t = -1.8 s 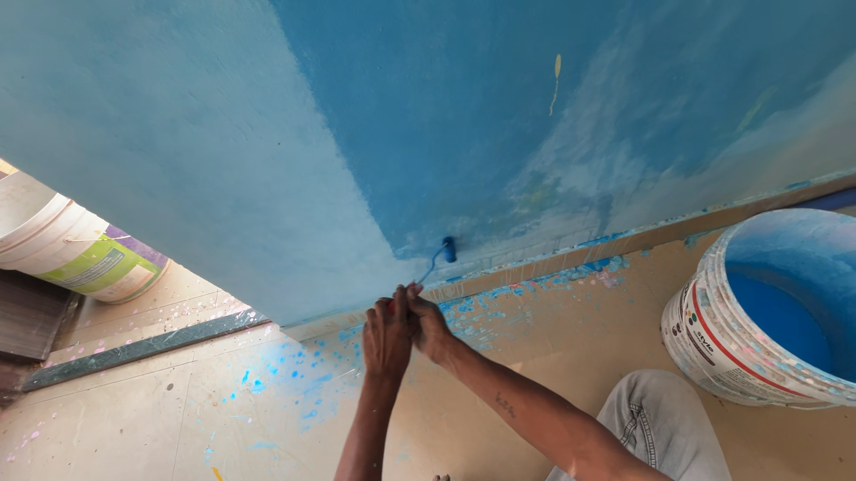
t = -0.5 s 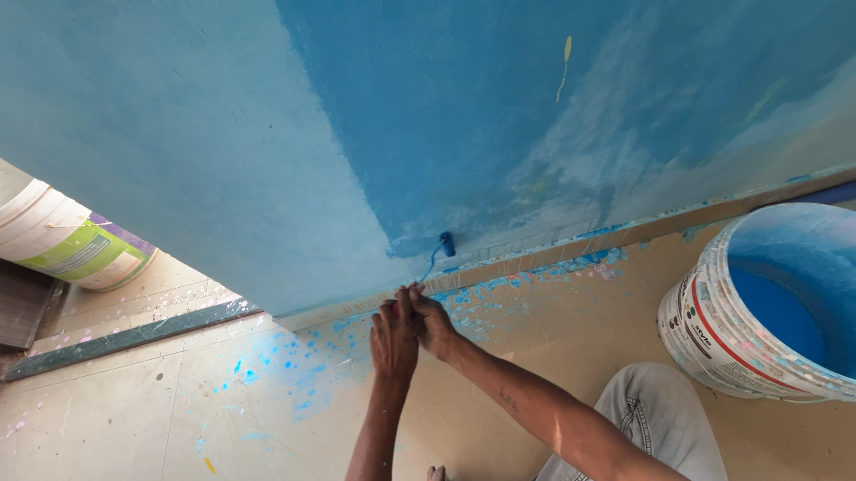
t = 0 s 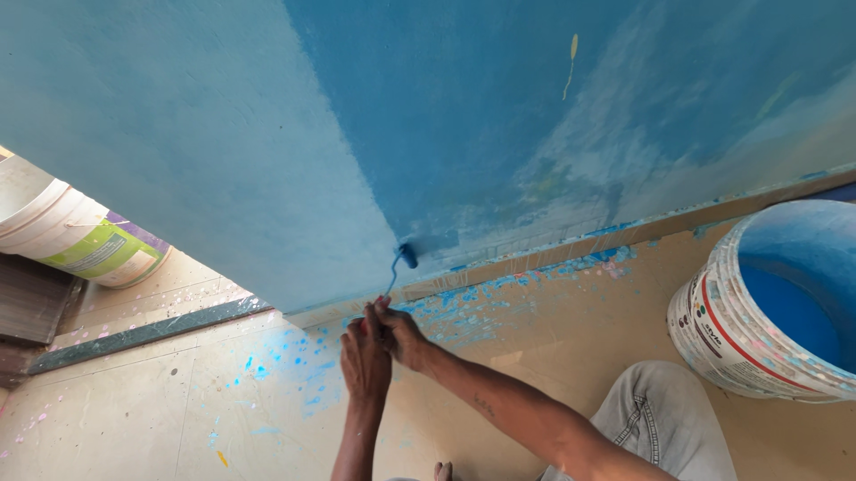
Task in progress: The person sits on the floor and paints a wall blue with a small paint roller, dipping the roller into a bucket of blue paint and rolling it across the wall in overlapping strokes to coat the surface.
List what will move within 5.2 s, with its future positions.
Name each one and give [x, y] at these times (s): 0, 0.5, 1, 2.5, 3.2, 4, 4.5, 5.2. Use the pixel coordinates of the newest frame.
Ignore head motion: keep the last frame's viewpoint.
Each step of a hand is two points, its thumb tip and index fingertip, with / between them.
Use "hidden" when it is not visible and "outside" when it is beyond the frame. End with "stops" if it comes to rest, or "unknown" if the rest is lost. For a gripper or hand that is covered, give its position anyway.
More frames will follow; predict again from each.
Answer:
small paint roller with red handle: [395, 273] [418, 261] [455, 244] [414, 263] [419, 249] [421, 247] [433, 256] [420, 246]
left hand: [377, 334]/[367, 304] [400, 320]/[391, 290] [427, 306]/[421, 272] [434, 312]/[421, 296] [444, 307]/[432, 293] [443, 306]/[429, 286] [433, 307]/[420, 288] [401, 293]/[392, 273]
right hand: [374, 302]/[363, 311] [393, 293]/[386, 301] [434, 271]/[417, 282] [408, 302]/[423, 313] [418, 292]/[433, 299] [418, 289]/[433, 298] [420, 295]/[424, 309] [473, 363]/[471, 345]

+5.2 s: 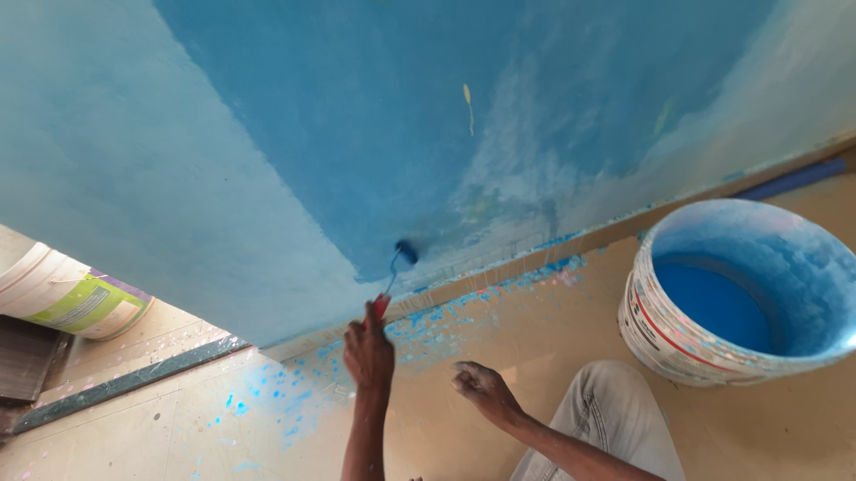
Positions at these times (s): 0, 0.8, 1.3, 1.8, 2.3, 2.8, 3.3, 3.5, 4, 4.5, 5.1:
small paint roller with red handle: [393, 274] [379, 276] [379, 275] [386, 269] [399, 262] [414, 254] [407, 269] [419, 263] [439, 253] [471, 169] [463, 154]
left hand: [379, 321]/[369, 302] [361, 320]/[355, 301] [364, 321]/[355, 304] [369, 315]/[360, 297] [377, 307]/[369, 286] [395, 298]/[387, 276] [397, 314]/[385, 296] [413, 307]/[398, 293] [448, 297]/[431, 292] [470, 227]/[449, 219] [462, 215]/[442, 206]
right hand: [452, 383]/[450, 365] [491, 408]/[489, 389] [487, 409]/[485, 390] [487, 408]/[485, 391] [484, 407]/[482, 390] [482, 407]/[480, 391] [484, 408]/[482, 389] [484, 405]/[483, 388] [485, 405]/[486, 389] [483, 403]/[482, 388] [477, 401]/[478, 386]

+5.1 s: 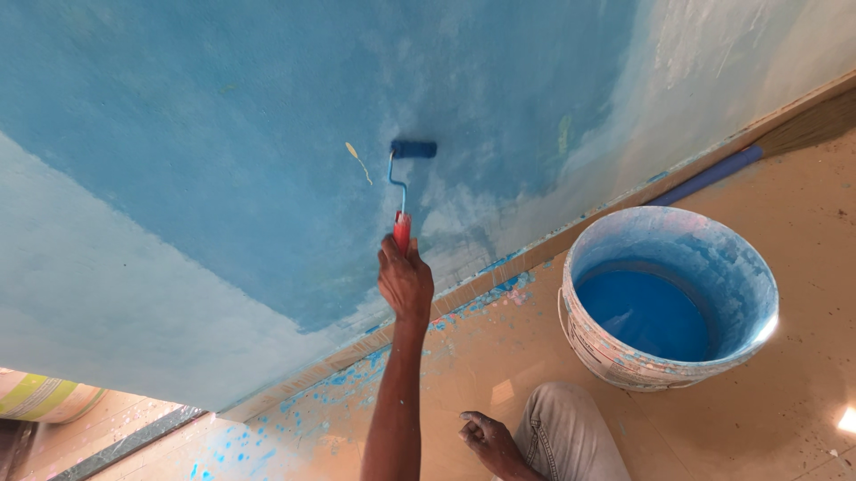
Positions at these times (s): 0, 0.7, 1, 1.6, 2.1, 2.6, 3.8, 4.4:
small paint roller with red handle: [404, 187] [376, 183] [362, 276] [360, 279] [366, 251] [367, 231] [401, 282] [361, 244]
left hand: [412, 246]/[392, 240] [388, 243]/[371, 236] [381, 316]/[365, 311] [379, 324]/[365, 320] [386, 303]/[366, 298] [400, 286]/[383, 287] [450, 309]/[441, 307] [383, 299]/[360, 294]
right hand: [455, 429]/[456, 413] [449, 431]/[448, 415] [446, 429]/[447, 413] [367, 327]/[378, 338] [363, 300]/[370, 306] [374, 285]/[384, 288] [424, 316]/[438, 316] [360, 297]/[371, 307]

